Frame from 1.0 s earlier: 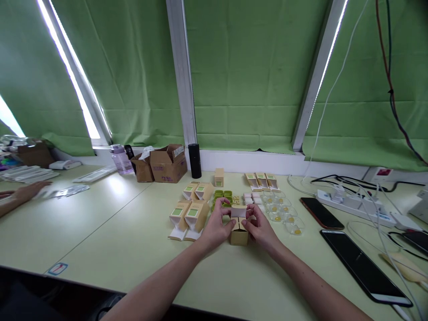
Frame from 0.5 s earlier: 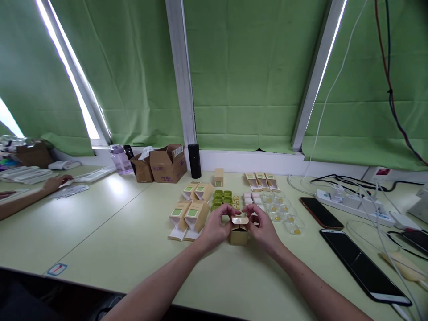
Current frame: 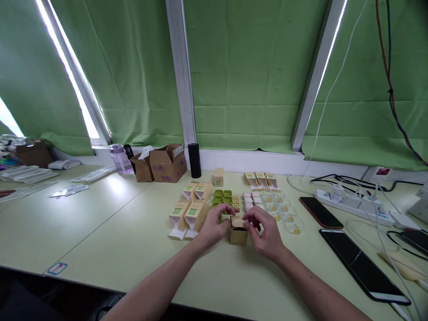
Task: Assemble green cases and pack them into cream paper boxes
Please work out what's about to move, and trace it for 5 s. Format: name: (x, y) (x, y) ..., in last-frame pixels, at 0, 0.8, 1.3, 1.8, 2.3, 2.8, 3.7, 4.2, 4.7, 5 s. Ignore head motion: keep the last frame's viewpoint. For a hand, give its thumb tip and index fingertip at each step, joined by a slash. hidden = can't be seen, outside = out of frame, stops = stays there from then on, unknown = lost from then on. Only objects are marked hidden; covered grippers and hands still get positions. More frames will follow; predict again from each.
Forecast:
left hand: (229, 222)/(234, 217) (231, 226)/(233, 227) (232, 229)/(232, 231) (234, 230)/(230, 235) (234, 229)/(226, 237) (228, 214)/(228, 224) (226, 211)/(228, 221) (225, 209)/(224, 225) stops
right hand: (246, 223)/(245, 224) (246, 227)/(245, 230) (245, 229)/(245, 233) (246, 231)/(247, 236) (246, 232)/(248, 238) (250, 233)/(243, 219) (251, 230)/(254, 225) (256, 214)/(257, 215) (257, 215)/(257, 216) (246, 229)/(245, 221)

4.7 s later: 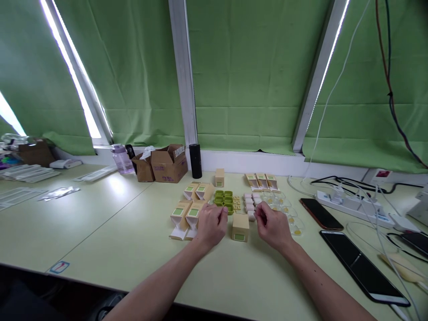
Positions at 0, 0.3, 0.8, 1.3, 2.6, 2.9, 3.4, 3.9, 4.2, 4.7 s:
cream paper box: (241, 227) (240, 228) (239, 219) (236, 181) (228, 178) stops
left hand: (225, 208)/(223, 224) (224, 209)/(224, 223) (225, 210)/(224, 226) (229, 215)/(225, 231) (236, 223)/(228, 237) (239, 229)/(231, 240) (242, 240)/(232, 247) (228, 209)/(227, 218) (219, 200)/(223, 203) (214, 220)/(214, 224)
right hand: (258, 216)/(258, 217) (247, 230)/(246, 221) (246, 220)/(244, 212) (241, 182)/(239, 178) (227, 187)/(230, 182) (227, 185)/(230, 180) (244, 194)/(238, 191) (239, 229)/(237, 230) stops

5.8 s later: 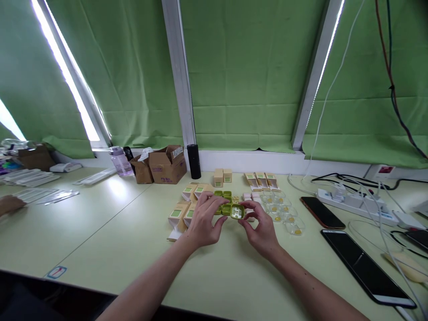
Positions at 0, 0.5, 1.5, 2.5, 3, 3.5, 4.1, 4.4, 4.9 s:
green plastic case: (237, 211) (240, 208) (237, 212) (239, 214) (228, 201) (228, 200) (228, 201) (230, 202) (233, 207)
small yellow plastic loop: hidden hidden hidden hidden hidden (234, 212) (233, 223) (238, 211) (245, 210)
left hand: (224, 217)/(230, 206) (235, 216)/(240, 201) (234, 208)/(231, 208) (234, 222)/(244, 207) (230, 209)/(226, 193) (231, 209)/(227, 193) (231, 208)/(227, 193) (233, 211)/(229, 194) (236, 216)/(234, 199)
right hand: (241, 219)/(240, 204) (243, 214)/(248, 201) (241, 220)/(238, 206) (239, 217)/(243, 205) (243, 222)/(234, 216) (241, 225)/(232, 222) (237, 220)/(234, 219) (240, 214)/(238, 211) (247, 206)/(245, 214)

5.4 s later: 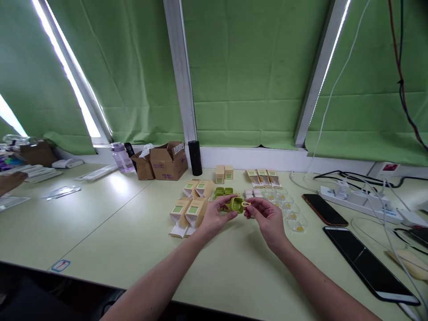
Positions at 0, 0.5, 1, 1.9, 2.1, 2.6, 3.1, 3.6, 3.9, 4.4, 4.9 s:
small yellow plastic loop: (245, 204) (244, 208) (242, 210) hidden hidden hidden (235, 208) stops
left hand: (240, 213)/(237, 196) (242, 216)/(239, 198) (244, 220)/(243, 201) (245, 223)/(243, 204) (244, 222)/(241, 202) (243, 218)/(239, 198) (234, 208)/(235, 209) stops
right hand: (246, 205)/(246, 202) (247, 209)/(243, 206) (246, 211)/(242, 209) (244, 212)/(240, 215) (245, 214)/(239, 208) (245, 217)/(239, 199) stops

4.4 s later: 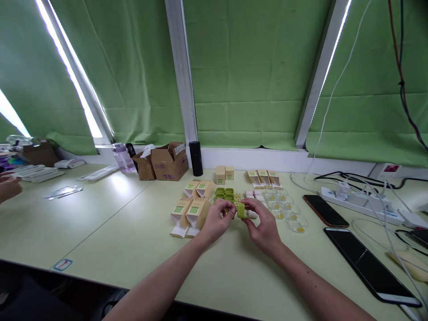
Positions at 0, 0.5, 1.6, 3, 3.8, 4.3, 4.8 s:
left hand: (236, 209)/(235, 212) (236, 208)/(234, 212) (234, 206)/(232, 211) (238, 214)/(240, 201) stops
right hand: (245, 217)/(242, 203) (245, 216)/(242, 202) (246, 215)/(243, 201) (247, 216)/(239, 207) (247, 216)/(237, 209) (246, 216)/(237, 208) (250, 205)/(245, 208)

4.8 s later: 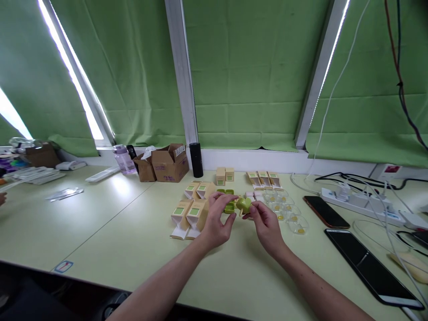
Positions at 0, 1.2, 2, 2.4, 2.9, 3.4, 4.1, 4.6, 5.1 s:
green plastic case: (244, 206) (229, 200) (229, 199) (229, 198) (232, 200) (233, 201) (235, 204) (236, 206) (240, 210)
small yellow plastic loop: (238, 211) (225, 195) (223, 197) (224, 197) (227, 200) (228, 201) (228, 205) (229, 206) (231, 209)
white cube insert: (253, 215) (253, 215) (252, 213) (251, 205) (250, 205) (252, 206) (250, 204) (246, 207) (247, 210)
left hand: (234, 213)/(238, 200) (231, 202)/(232, 193) (228, 203)/(229, 195) (228, 203)/(227, 189) (232, 210)/(229, 192) (233, 211)/(230, 193) (237, 215)/(233, 197) (240, 217)/(237, 200) (242, 220)/(239, 202)
right hand: (250, 206)/(245, 210) (259, 208)/(255, 206) (257, 217)/(254, 212) (254, 202)/(250, 203) (253, 208)/(251, 200) (251, 212)/(251, 201) (248, 208)/(246, 198) (247, 208)/(243, 202) (245, 209)/(243, 206)

